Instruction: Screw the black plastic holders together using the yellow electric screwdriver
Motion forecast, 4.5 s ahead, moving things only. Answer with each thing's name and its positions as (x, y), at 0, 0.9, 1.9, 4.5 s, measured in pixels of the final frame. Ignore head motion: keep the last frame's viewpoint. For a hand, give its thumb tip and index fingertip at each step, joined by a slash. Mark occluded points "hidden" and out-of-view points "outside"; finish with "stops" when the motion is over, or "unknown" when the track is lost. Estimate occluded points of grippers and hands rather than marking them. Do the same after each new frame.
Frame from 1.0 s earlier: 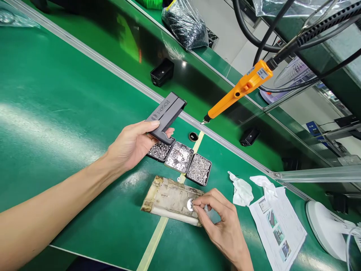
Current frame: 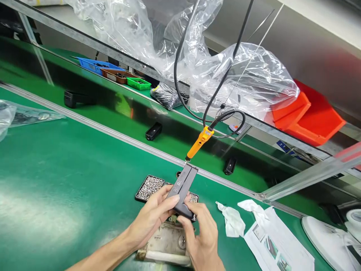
black plastic holder: (183, 190) (191, 238) (184, 243) (185, 241)
left hand: (177, 196)/(184, 187) (176, 252)/(186, 215) (172, 255)/(187, 216) unknown
right hand: (185, 216)/(185, 206) (202, 253)/(207, 220) (196, 263)/(196, 229) (207, 227)/(201, 222)

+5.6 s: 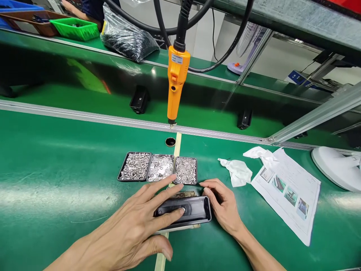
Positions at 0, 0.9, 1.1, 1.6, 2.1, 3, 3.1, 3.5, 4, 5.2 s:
black plastic holder: (183, 212) (183, 212) (183, 212) (183, 212) (183, 212) (183, 212) (183, 212) (183, 212) (183, 212) (179, 204)
yellow electric screwdriver: (177, 83) (177, 83) (177, 83) (192, 103) (197, 114) (178, 127) (175, 129) (174, 129) (187, 118) (175, 108)
small silver screw: hidden hidden hidden (160, 164) (174, 177) (176, 178) (175, 179) (176, 179) (164, 167) hidden
left hand: (170, 239)/(185, 214) (139, 166)/(142, 170) (140, 164)/(142, 172) (143, 162)/(144, 171) (159, 177)/(162, 175) (160, 180)/(158, 170) (160, 180)/(158, 170) (159, 182)/(159, 169) (156, 189)/(153, 164) (171, 226)/(175, 195)
right hand: (206, 189)/(199, 186) (202, 149)/(202, 144) (182, 117)/(190, 105) (179, 102)/(180, 94) (176, 112)/(168, 131) (153, 131)/(150, 145) (148, 133)/(148, 150) (147, 130)/(147, 147) (162, 113)/(167, 127) (158, 105)/(167, 112)

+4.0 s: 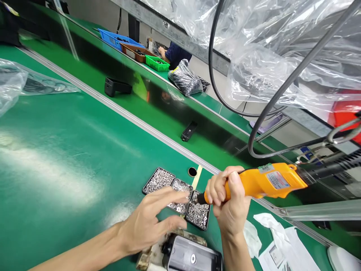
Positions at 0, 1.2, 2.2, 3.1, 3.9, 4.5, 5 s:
black plastic holder: (193, 257) (191, 248) (193, 252) (193, 256) (191, 260) stops
yellow electric screwdriver: (254, 184) (221, 154) (227, 155) (231, 156) outside outside hidden
small silver screw: (192, 200) hidden hidden hidden (200, 262) (195, 260) (192, 260)
left hand: (186, 223)/(191, 195) outside/(200, 238) outside/(197, 240) outside/(195, 241) outside/(199, 245) outside/(196, 246) outside/(194, 246)
right hand: (232, 169)/(228, 178) (209, 147)/(210, 152) (214, 147)/(215, 152) (217, 148)/(218, 153) (255, 245)/(244, 249) (240, 258)/outside (279, 268)/outside

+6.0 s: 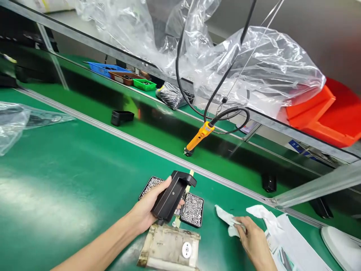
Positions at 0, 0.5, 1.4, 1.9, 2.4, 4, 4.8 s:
black plastic holder: (173, 196) (170, 195) (170, 195) (170, 197) (169, 195) (150, 173) (149, 122)
white wiping cloth: (230, 221) (167, 202) (167, 201) (182, 194) (167, 204) (251, 238) (251, 238)
left hand: (173, 178)/(180, 189) (171, 180)/(178, 187) (171, 180)/(176, 187) (170, 179)/(178, 185) (170, 179)/(175, 188) (149, 164)/(158, 167) (155, 125)/(153, 120)
right hand: (238, 223)/(233, 222) (171, 205)/(165, 196) (174, 201)/(167, 201) (185, 194)/(183, 189) (174, 203)/(168, 198) (220, 215)/(217, 208) unknown

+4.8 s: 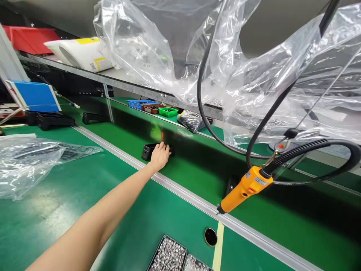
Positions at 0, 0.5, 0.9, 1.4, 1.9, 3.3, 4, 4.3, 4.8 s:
black plastic holder: (167, 151) (174, 160) stops
black plastic holder: (148, 152) (150, 163) (152, 177) (157, 209) (168, 231) (168, 229) (183, 262) outside outside
left hand: (173, 153)/(171, 147) (162, 145)/(158, 141) unknown

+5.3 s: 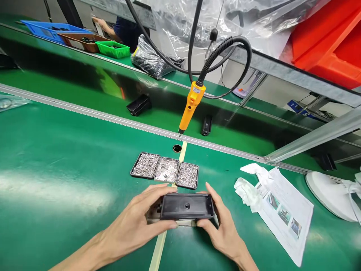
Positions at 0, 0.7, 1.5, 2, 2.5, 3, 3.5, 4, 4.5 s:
small metal washer: hidden hidden hidden hidden hidden (169, 167) (175, 184) (183, 206) (188, 205)
left hand: (174, 221)/(179, 190) (169, 219)/(174, 189) (170, 217)/(176, 189) (163, 176)/(167, 175) (171, 166)/(171, 172) (171, 163)/(169, 171) (180, 203)/(180, 214) (168, 214)/(181, 206) (174, 218)/(186, 197)
right hand: (199, 218)/(206, 186) (200, 217)/(196, 195) (201, 217)/(198, 195) (218, 200)/(209, 180) (214, 191)/(206, 182) (211, 190)/(204, 184) stops

